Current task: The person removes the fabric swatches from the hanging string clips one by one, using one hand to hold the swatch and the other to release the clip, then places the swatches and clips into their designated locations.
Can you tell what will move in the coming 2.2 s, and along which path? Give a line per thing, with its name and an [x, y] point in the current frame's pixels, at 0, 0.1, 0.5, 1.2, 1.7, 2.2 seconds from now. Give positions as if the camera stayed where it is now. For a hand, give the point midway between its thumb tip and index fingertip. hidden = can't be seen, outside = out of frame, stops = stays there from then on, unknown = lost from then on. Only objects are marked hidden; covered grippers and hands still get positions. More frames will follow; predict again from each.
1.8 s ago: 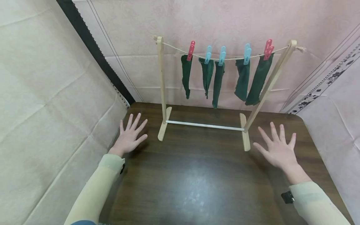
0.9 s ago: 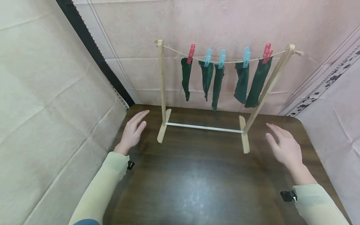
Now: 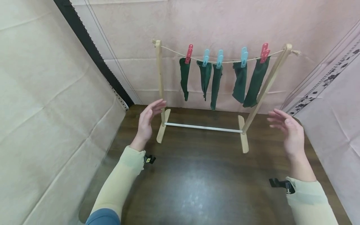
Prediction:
left hand: [156, 104] [158, 103] [166, 96] [176, 71] [183, 64] [182, 64]
right hand: [279, 114] [278, 114] [265, 108] [232, 77] [210, 43] [194, 43]

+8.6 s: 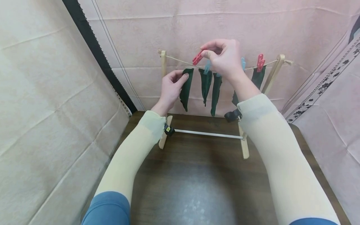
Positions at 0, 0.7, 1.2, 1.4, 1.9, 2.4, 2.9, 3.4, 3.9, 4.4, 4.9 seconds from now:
dark green fabric swatch: [186, 89] [186, 92] [185, 96] [185, 99] [186, 108] [183, 124] [177, 138] [165, 146] [153, 147] [149, 144] [147, 139]
red clothespin: [198, 58] [199, 66] [201, 73] [202, 79] [202, 96] [207, 115] [214, 127] [216, 135] [215, 139] [210, 140] [209, 140]
left hand: [187, 73] [187, 78] [186, 83] [187, 86] [187, 96] [183, 115] [174, 129] [161, 137] [148, 138] [142, 133] [139, 129]
right hand: [200, 49] [202, 58] [205, 67] [206, 74] [205, 92] [210, 112] [217, 124] [219, 133] [217, 137] [211, 138] [211, 138]

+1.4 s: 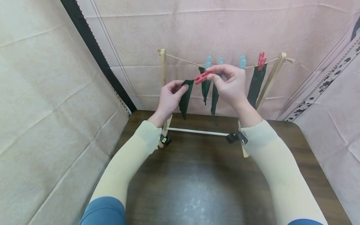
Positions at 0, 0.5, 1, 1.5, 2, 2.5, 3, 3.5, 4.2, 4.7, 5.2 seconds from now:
dark green fabric swatch: [185, 99] [186, 108] [185, 124] [181, 137] [171, 140] [162, 139] [155, 139] [152, 133] [150, 138] [150, 137] [155, 138]
red clothespin: [202, 77] [202, 95] [207, 114] [214, 126] [216, 134] [215, 138] [210, 139] [210, 139] [208, 140] [215, 139] [222, 144]
left hand: [186, 85] [187, 95] [183, 114] [174, 128] [161, 137] [148, 137] [141, 133] [139, 128] [137, 131] [134, 130] [139, 127]
right hand: [206, 72] [206, 91] [210, 111] [217, 123] [219, 132] [217, 137] [211, 137] [211, 138] [210, 139] [214, 139] [223, 143]

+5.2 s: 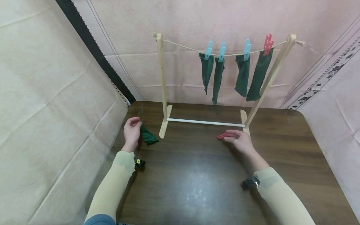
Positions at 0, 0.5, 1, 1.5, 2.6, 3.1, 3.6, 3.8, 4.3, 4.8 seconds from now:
left hand: [138, 120] [145, 120] [149, 119] [152, 118] [159, 116] [164, 113] [170, 107] [173, 105] [181, 97] [187, 83]
right hand: [225, 134] [229, 136] [229, 137] [230, 137] [232, 133] [234, 130] [233, 123] [232, 122] [223, 112] [217, 94]

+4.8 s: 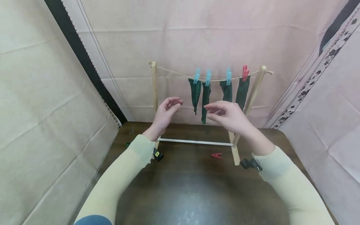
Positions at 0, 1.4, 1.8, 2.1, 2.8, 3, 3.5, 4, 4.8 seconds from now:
left hand: [179, 102] [189, 83] stops
right hand: [205, 112] [197, 70] [196, 70] [196, 70] [195, 74] [194, 75] [196, 73] stops

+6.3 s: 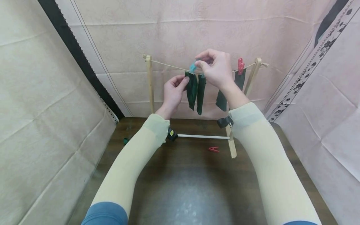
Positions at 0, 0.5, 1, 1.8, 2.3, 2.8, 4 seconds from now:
dark green fabric swatch: [192, 90] [192, 91] [192, 93] [191, 99] [190, 104] [190, 110] [188, 124]
light blue clothespin: [193, 67] [194, 64] [195, 67] [198, 79] [201, 89] [201, 97] [197, 113]
left hand: [187, 77] [188, 77] [188, 79] [188, 86] [186, 92] [186, 98] [185, 114]
right hand: [195, 59] [195, 58] [197, 62] [201, 75] [203, 85] [204, 94] [200, 111]

